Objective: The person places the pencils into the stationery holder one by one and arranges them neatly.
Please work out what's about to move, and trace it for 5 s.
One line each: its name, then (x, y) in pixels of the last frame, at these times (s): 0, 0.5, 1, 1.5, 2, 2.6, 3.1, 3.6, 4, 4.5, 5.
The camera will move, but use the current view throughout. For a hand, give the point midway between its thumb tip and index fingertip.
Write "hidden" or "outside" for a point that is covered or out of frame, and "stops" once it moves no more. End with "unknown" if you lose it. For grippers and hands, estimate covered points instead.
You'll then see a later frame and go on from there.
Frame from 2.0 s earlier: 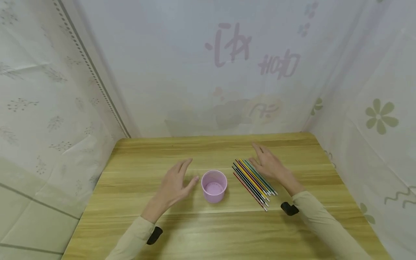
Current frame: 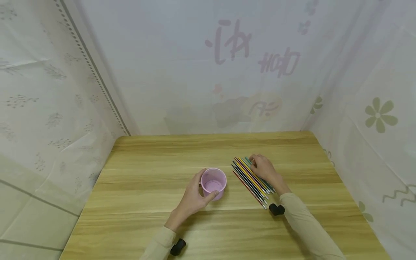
teal striped pencil: (261, 174) (259, 171) (254, 167) (242, 158) (228, 150) (216, 164) (214, 172) (210, 172) stops
right hand: (247, 163) (245, 160) (240, 153) (231, 146) (225, 136) (213, 151) (210, 162) (211, 163) (223, 155) (235, 147) (241, 150)

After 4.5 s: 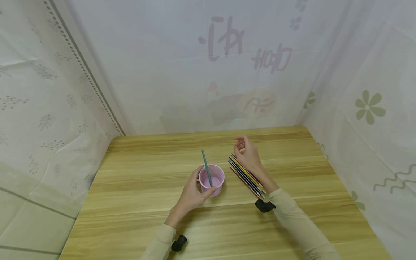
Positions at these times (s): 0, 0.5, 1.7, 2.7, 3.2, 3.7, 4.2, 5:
teal striped pencil: hidden hidden (255, 172) (255, 168) (252, 161) (246, 156) (238, 153) (221, 147)
right hand: (231, 144) (237, 146) (242, 159) (243, 157) (240, 149) (236, 143) (231, 137) (218, 132)

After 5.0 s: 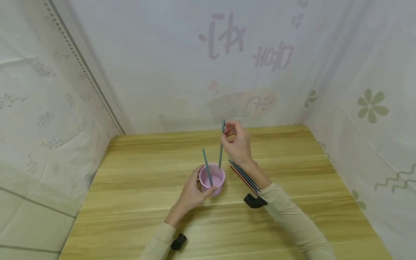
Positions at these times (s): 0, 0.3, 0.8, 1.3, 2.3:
teal striped pencil: (222, 145) (217, 150) (214, 160) (212, 165) (210, 168)
right hand: (219, 130) (213, 137) (208, 147) (205, 155) (217, 148)

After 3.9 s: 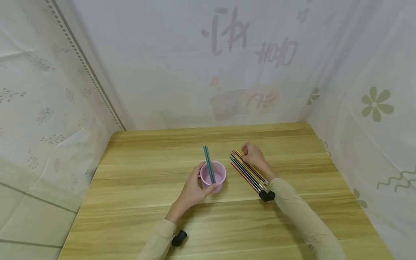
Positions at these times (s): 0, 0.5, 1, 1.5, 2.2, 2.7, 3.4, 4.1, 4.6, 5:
yellow pencil: (253, 168) (254, 168) (254, 166) (247, 160) (236, 155) (227, 152) (217, 150) (212, 164) stops
right hand: (240, 153) (241, 156) (239, 153) (232, 147) (221, 140) (215, 134) (211, 134) (207, 151) (214, 150) (227, 146)

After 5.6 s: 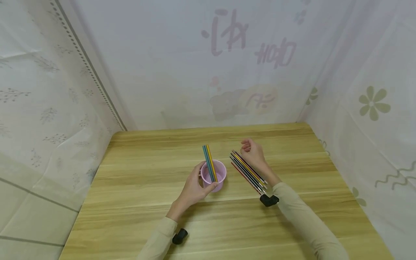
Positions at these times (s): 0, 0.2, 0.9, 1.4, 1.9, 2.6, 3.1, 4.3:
dark navy striped pencil: (252, 168) (252, 168) (252, 168) (253, 168) (250, 159) (233, 147) (223, 142) (213, 163)
right hand: (238, 147) (239, 149) (240, 155) (241, 157) (238, 145) (226, 131) (218, 127) (208, 149)

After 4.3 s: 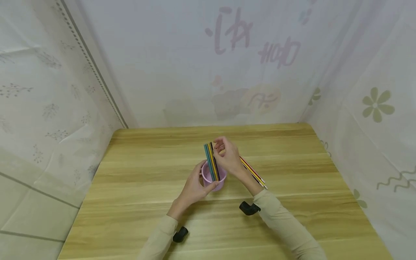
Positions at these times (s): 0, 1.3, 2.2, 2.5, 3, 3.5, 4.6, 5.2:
red striped pencil: (250, 167) (250, 167) (250, 167) (251, 166) (251, 164) (246, 160) (216, 143) (211, 157)
right hand: (210, 147) (235, 146) (239, 156) (240, 156) (239, 154) (231, 151) (210, 132) (203, 146)

